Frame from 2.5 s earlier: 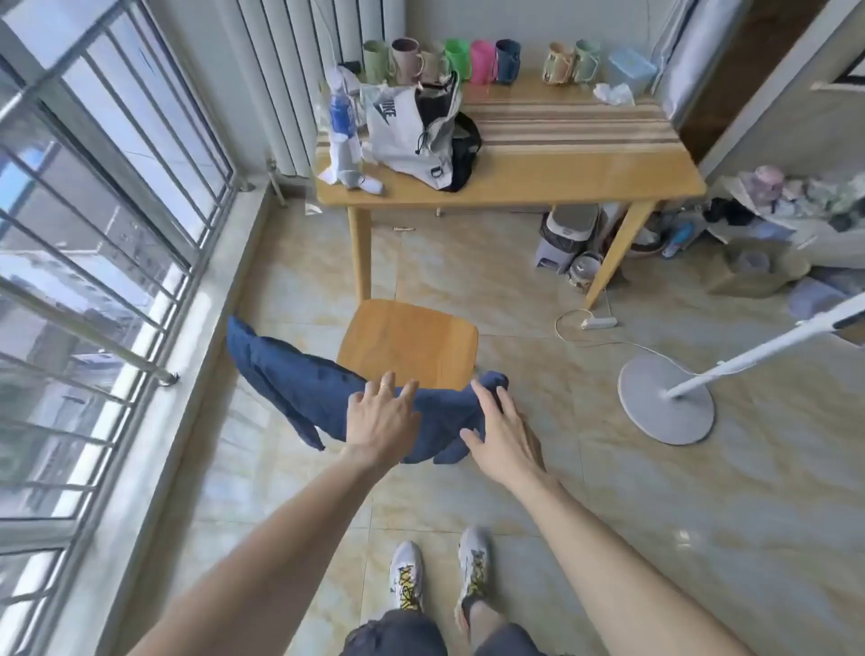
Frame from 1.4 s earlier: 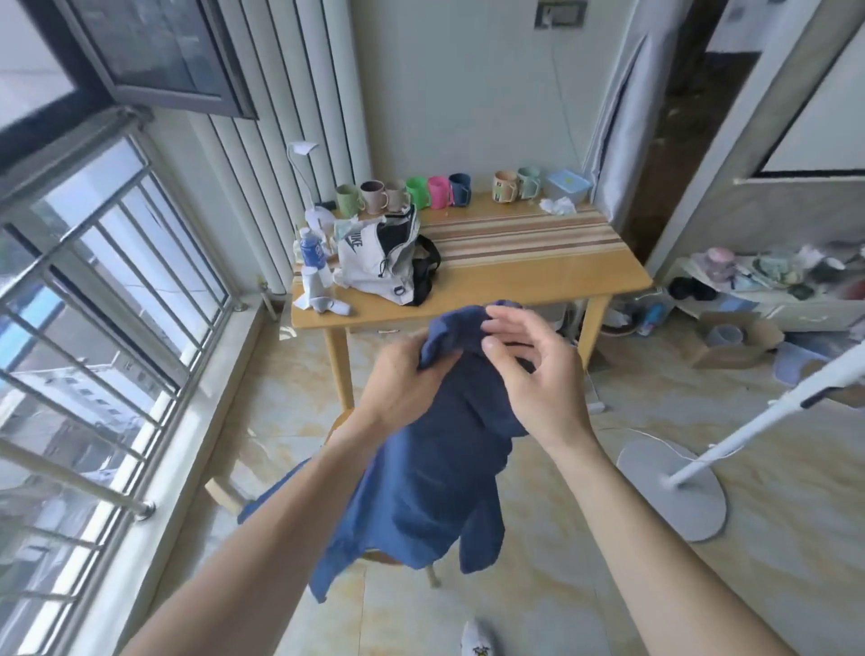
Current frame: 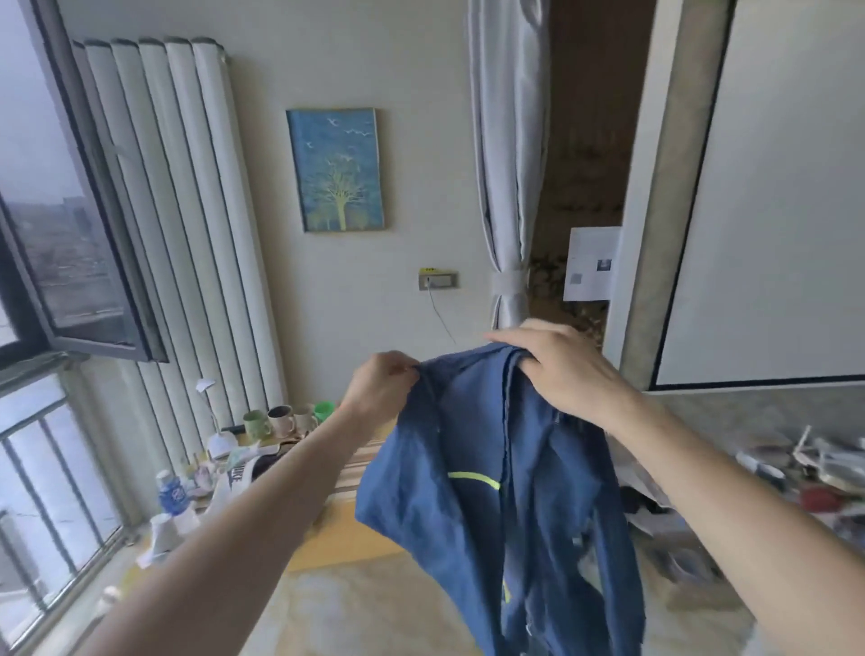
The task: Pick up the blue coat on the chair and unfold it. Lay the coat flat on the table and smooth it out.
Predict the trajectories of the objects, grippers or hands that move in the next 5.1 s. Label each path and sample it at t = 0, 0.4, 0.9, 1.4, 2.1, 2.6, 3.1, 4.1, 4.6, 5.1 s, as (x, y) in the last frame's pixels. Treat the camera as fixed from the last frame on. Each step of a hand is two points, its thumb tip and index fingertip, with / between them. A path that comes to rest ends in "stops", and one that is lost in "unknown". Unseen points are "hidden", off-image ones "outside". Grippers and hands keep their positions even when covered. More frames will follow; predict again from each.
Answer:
blue hooded coat: (500, 494) (438, 461) (389, 404) (402, 368) (445, 379) (434, 364) (391, 409) (400, 469) (396, 470) (402, 491)
left hand: (408, 380)/(424, 381) (407, 314)/(423, 315) (362, 327)/(365, 307) (334, 312)/(325, 280) (386, 283)/(399, 274) (350, 342)/(353, 344) (329, 397)/(331, 402) (347, 518)/(344, 509) (338, 520)/(334, 527) (322, 561)/(314, 560)
right hand: (531, 352)/(488, 329) (487, 466)/(472, 421) (485, 300)/(476, 303) (472, 239)/(459, 234) (476, 384)/(481, 370) (494, 294)/(487, 290) (418, 346)/(414, 341) (450, 501)/(445, 490) (451, 501)/(454, 501) (480, 540)/(478, 529)

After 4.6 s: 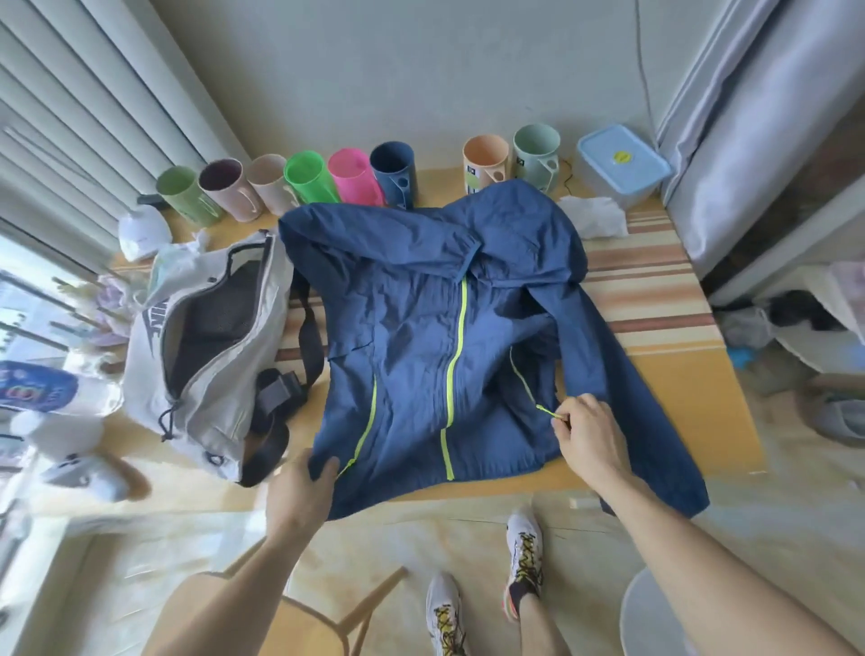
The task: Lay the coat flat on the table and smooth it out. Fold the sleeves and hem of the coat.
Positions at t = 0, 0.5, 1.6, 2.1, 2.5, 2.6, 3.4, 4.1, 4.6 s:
blue hooded coat: (446, 352) (462, 397) (475, 329) (448, 298) (434, 358) (421, 333) (457, 347) (461, 369) (507, 292)
left hand: (333, 461)/(325, 477) (312, 527)/(300, 515) (451, 243)/(426, 218) (173, 105)/(139, 99) unknown
right hand: (557, 422)/(562, 422) (614, 529)/(619, 520) (557, 223)/(556, 209) (463, 159)/(462, 158) (439, 321)/(483, 335) (450, 310)/(460, 321) (519, 289)/(527, 283) (692, 408)/(722, 393) (805, 196)/(802, 180)

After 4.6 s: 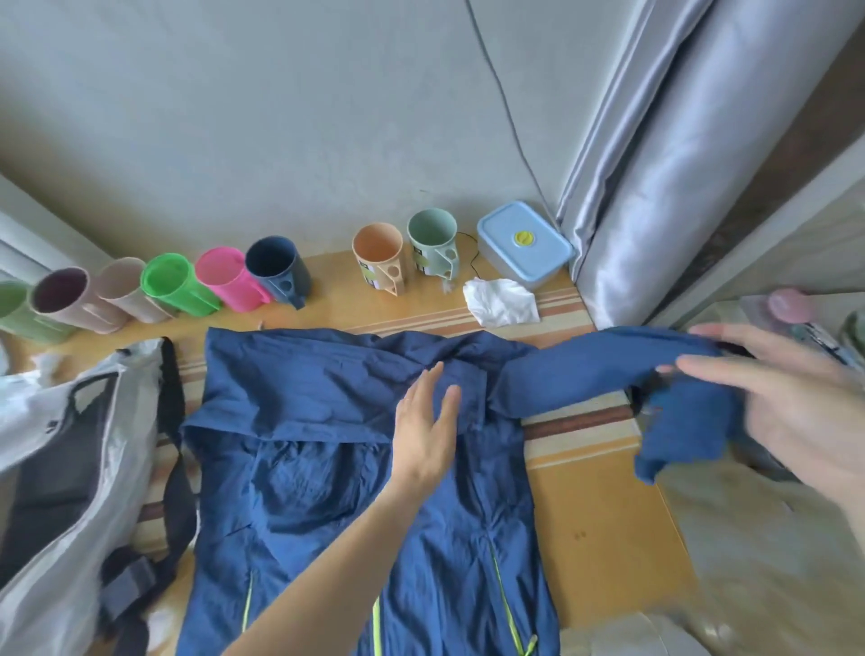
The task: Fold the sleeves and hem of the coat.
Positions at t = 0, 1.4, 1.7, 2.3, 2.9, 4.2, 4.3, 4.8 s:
blue hooded coat: (365, 494) (356, 482) (356, 482) (356, 495) (358, 528) outside (363, 610) (370, 494)
left hand: (453, 383)/(444, 360) (295, 400)/(297, 363) (318, 425)/(321, 381) (302, 486)/(302, 466) (259, 580)/(251, 533) outside outside (246, 562)/(233, 507)
right hand: (687, 372)/(684, 339) (424, 400)/(429, 358) (388, 418)/(385, 373) (431, 464)/(426, 447) (427, 564)/(443, 511) outside/(635, 637) (611, 592)/(610, 576) (508, 501)/(500, 467)

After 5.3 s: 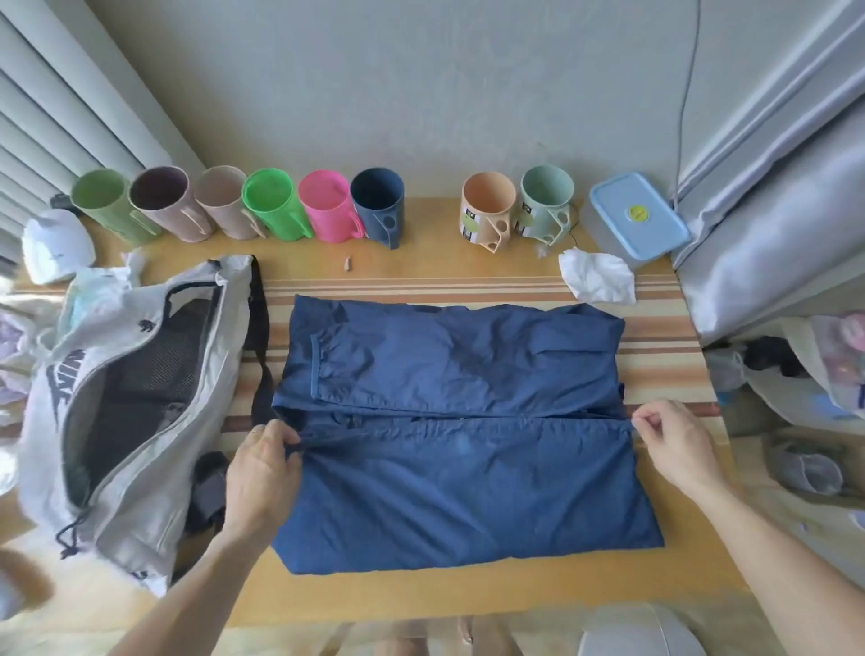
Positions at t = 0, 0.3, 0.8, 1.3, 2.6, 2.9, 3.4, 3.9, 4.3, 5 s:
blue hooded coat: (462, 433) (464, 431) (466, 437) (488, 446) (487, 367) (488, 369) (555, 349) (566, 381) (571, 385) (524, 361)
left hand: (294, 458)/(291, 442) (330, 498)/(306, 475) (320, 588)/(335, 533) (288, 555)/(311, 542) (368, 363)/(313, 338) (352, 362)/(334, 365) (632, 322)/(598, 306) (599, 400)/(596, 356) (598, 412)/(623, 357) (549, 416)/(554, 397)
right hand: (639, 426)/(638, 423) (608, 475)/(637, 446) (637, 570)/(617, 511) (718, 534)/(695, 511) (455, 384)/(462, 344) (442, 396)/(447, 366) (652, 322)/(609, 318) (622, 404)/(664, 382) (625, 366)/(636, 373) (522, 388)/(537, 347)

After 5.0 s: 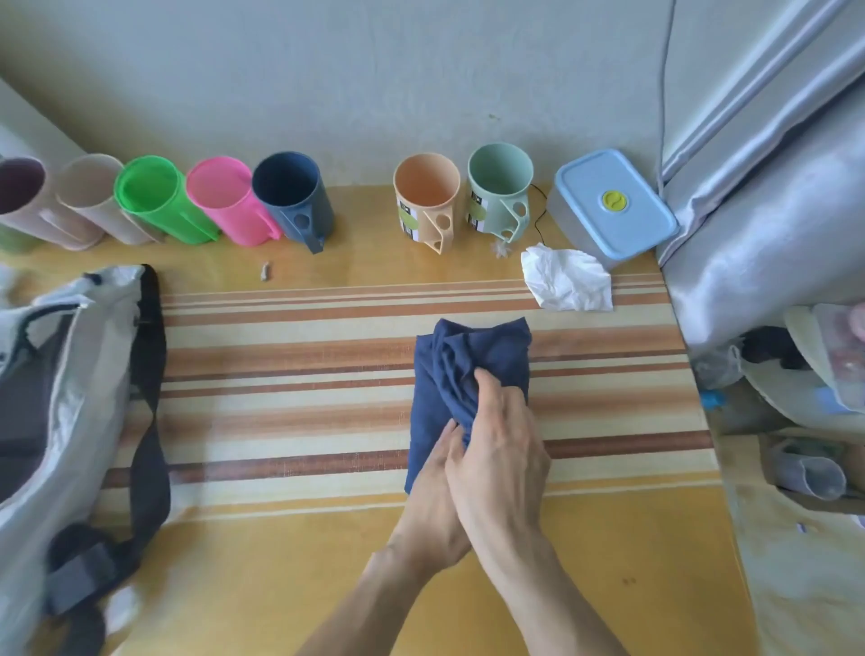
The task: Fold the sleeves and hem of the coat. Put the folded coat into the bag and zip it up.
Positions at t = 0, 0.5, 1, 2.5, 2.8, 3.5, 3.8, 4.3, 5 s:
blue hooded coat: (468, 395) (459, 410) (457, 409) outside outside hidden hidden hidden hidden
white Nike waist bag: (57, 433) (57, 433) (57, 433) outside outside outside (59, 463) (12, 469) (4, 462)
left hand: (494, 469)/(503, 441) (445, 392)/(466, 359) (436, 388)/(413, 336) outside outside outside outside outside outside
right hand: (461, 434)/(479, 381) (400, 480)/(411, 435) (423, 442)/(457, 382) outside outside outside (16, 529)/(42, 473) outside outside

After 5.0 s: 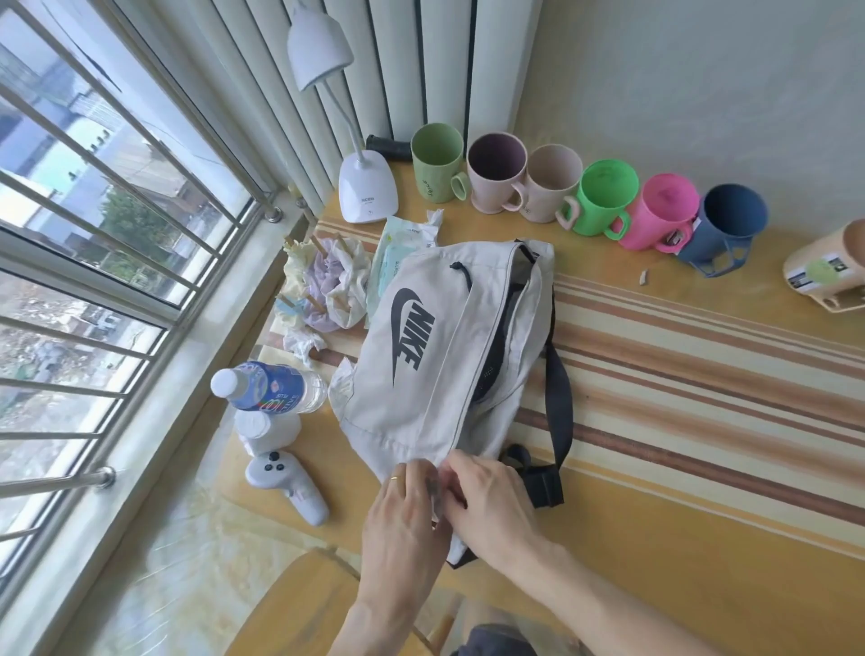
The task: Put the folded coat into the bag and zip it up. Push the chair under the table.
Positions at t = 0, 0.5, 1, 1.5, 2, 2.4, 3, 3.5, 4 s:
wooden spindle-back chair: (308, 611) (308, 611) (308, 611) (308, 611) (308, 611) (308, 611) (344, 644) (344, 644) (341, 652)
left hand: (442, 517)/(436, 493) (443, 504)/(435, 493) (445, 498)/(438, 484) outside outside outside outside outside outside
right hand: (447, 486)/(451, 487) (505, 337)/(494, 341) (475, 426)/(479, 382) outside outside outside outside outside outside

